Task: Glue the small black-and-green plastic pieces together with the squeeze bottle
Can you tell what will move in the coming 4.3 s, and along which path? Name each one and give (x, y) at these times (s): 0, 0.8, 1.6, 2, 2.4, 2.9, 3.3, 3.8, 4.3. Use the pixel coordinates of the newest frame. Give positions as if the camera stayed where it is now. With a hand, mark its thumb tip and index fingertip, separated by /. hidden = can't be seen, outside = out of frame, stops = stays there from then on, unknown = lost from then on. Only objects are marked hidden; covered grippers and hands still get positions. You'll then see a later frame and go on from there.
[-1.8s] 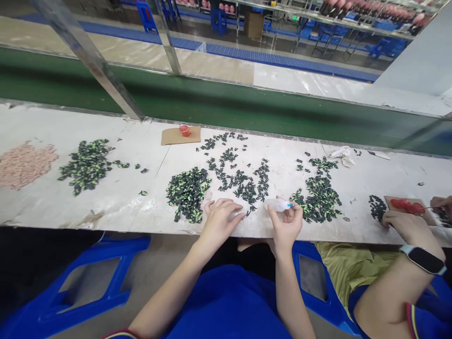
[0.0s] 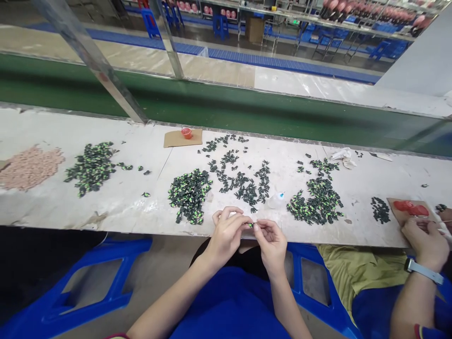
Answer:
translucent squeeze bottle with blue tip: (277, 201) (277, 201) (277, 201) (277, 201) (278, 205) (283, 213) (271, 221) (268, 219) (268, 218)
small black-and-green plastic piece: (251, 225) (258, 230) (261, 232) hidden hidden hidden hidden hidden hidden
small black plastic piece: (254, 224) hidden (263, 231) hidden hidden hidden hidden hidden hidden
left hand: (242, 221)/(252, 224) (246, 224)/(257, 228) (243, 223)/(251, 221) (210, 182)/(215, 183) (210, 184)/(216, 187) (243, 220)/(243, 218) stops
right hand: (256, 226)/(256, 222) (256, 229)/(262, 219) (264, 232)/(263, 229) (291, 208)/(297, 201) (270, 205)/(278, 200) (282, 210)/(281, 211) (269, 216)/(270, 222) stops

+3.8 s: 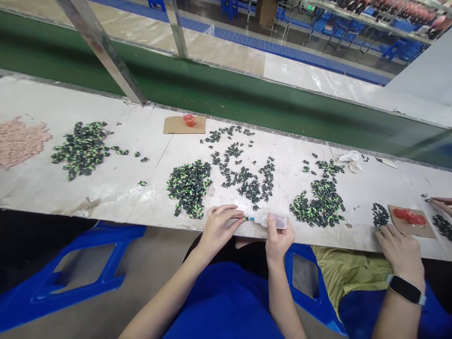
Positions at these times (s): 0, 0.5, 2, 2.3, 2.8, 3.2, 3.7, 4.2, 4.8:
translucent squeeze bottle with blue tip: (273, 220) (272, 219) (285, 200) stops
small black-and-green plastic piece: (246, 218) (246, 218) (246, 217) (241, 215) (245, 214) (247, 218) (250, 220) (252, 227) (260, 227)
small black plastic piece: (256, 208) (256, 208) (256, 208) (256, 208) (249, 214) (248, 216) (251, 219) (253, 226) (261, 226)
left hand: (242, 219)/(244, 217) (242, 219)/(243, 217) (241, 219)/(244, 218) (236, 214)/(241, 214) (238, 212)/(245, 212) (239, 216)/(247, 217) (241, 216)/(250, 220) (239, 220)/(251, 226) (245, 225)/(258, 221)
right hand: (269, 215)/(269, 222) (270, 215)/(269, 223) (276, 205)/(296, 200) (261, 209)/(259, 207) (252, 217)/(247, 216) (250, 219)/(246, 220) (252, 224)/(247, 221) (252, 230)/(251, 235) (264, 230)/(262, 232)

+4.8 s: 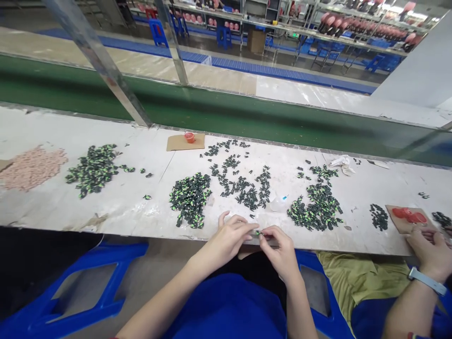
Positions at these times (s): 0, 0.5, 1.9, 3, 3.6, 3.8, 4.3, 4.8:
translucent squeeze bottle with blue tip: (280, 204) (280, 204) (266, 220) (267, 221) (267, 221) (277, 221) (281, 213) (280, 210)
left hand: (243, 231)/(256, 227) (210, 189)/(211, 192) (238, 223)/(238, 216) (238, 222)/(239, 218) (238, 222)/(238, 219) (238, 223)/(238, 220) (237, 224)/(240, 221) (230, 218)/(235, 218)
right hand: (262, 235)/(260, 238) (288, 212)/(293, 205) (264, 216)/(263, 221) (264, 216)/(263, 221) (264, 216)/(263, 222) (276, 216)/(275, 220) (272, 212)/(291, 213) (254, 216)/(253, 215)

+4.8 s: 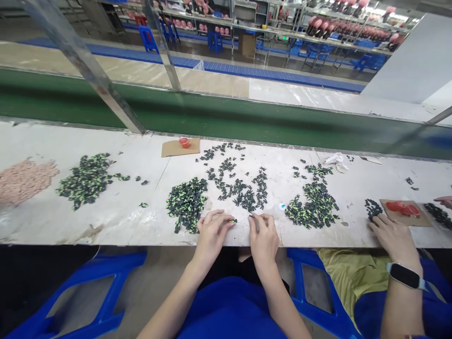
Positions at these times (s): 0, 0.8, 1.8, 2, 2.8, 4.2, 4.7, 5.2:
translucent squeeze bottle with blue tip: (278, 210) (278, 210) (278, 210) (278, 210) (275, 213) (270, 224) stops
small black-and-green plastic piece: (234, 221) (240, 225) (248, 233) hidden hidden hidden hidden hidden
small black plastic piece: (251, 216) (242, 224) (249, 232) hidden hidden hidden hidden hidden
left hand: (228, 221)/(233, 221) (232, 224)/(239, 224) (240, 227)/(247, 232) (245, 231)/(255, 235) (199, 196)/(209, 199) (241, 227)/(243, 225) stops
right hand: (252, 218)/(251, 216) (241, 228)/(239, 226) (248, 234)/(264, 233) (253, 238)/(266, 237) (268, 217)/(275, 208) (269, 219)/(270, 229) stops

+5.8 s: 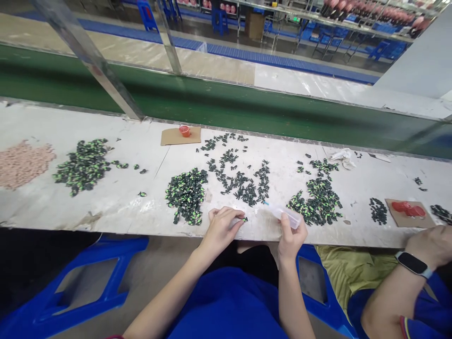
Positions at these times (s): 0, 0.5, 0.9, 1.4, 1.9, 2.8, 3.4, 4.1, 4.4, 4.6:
translucent squeeze bottle with blue tip: (285, 216) (277, 202) (275, 198) (275, 198) (275, 198) (275, 198) (275, 198) (275, 198) (276, 199) (280, 204)
small black-and-green plastic piece: (245, 219) (243, 218) (231, 211) (233, 213) (239, 216) (249, 224) (247, 231) hidden hidden hidden
small black plastic piece: hidden hidden hidden (251, 204) (240, 215) (251, 223) (248, 230) hidden hidden hidden
left hand: (241, 221)/(244, 219) (240, 220)/(243, 218) (226, 213)/(229, 213) (228, 214)/(232, 213) (232, 216)/(239, 215) (240, 220)/(249, 222) (239, 228)/(249, 232) (199, 182)/(212, 185) (203, 185)/(218, 186) (228, 205)/(236, 206)
right hand: (282, 213)/(285, 215) (267, 201)/(282, 195) (262, 207)/(267, 206) (254, 206)/(250, 208) (242, 217)/(240, 217) (249, 227)/(253, 218) (247, 234)/(251, 219) (291, 206)/(295, 199) (270, 203)/(278, 197) (271, 207)/(281, 206)

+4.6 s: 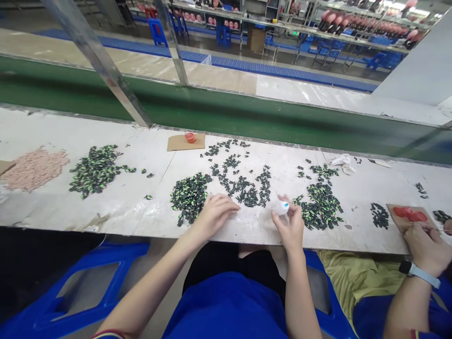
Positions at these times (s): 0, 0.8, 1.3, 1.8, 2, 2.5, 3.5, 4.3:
translucent squeeze bottle with blue tip: (280, 207) (266, 219) (264, 218) (265, 218) (265, 220) (266, 219) (281, 199) (281, 199)
left hand: (230, 209)/(238, 210) (237, 219)/(237, 214) (237, 220)/(238, 217) (238, 221)/(238, 218) (238, 220)/(238, 218) (239, 220)/(239, 217) (228, 199)/(232, 203) (237, 219)/(241, 221)
right hand: (272, 211)/(281, 209) (262, 216)/(261, 221) (260, 215)/(261, 221) (261, 214)/(262, 221) (262, 215)/(263, 223) (265, 215)/(265, 222) (267, 208)/(286, 201) (245, 220)/(242, 220)

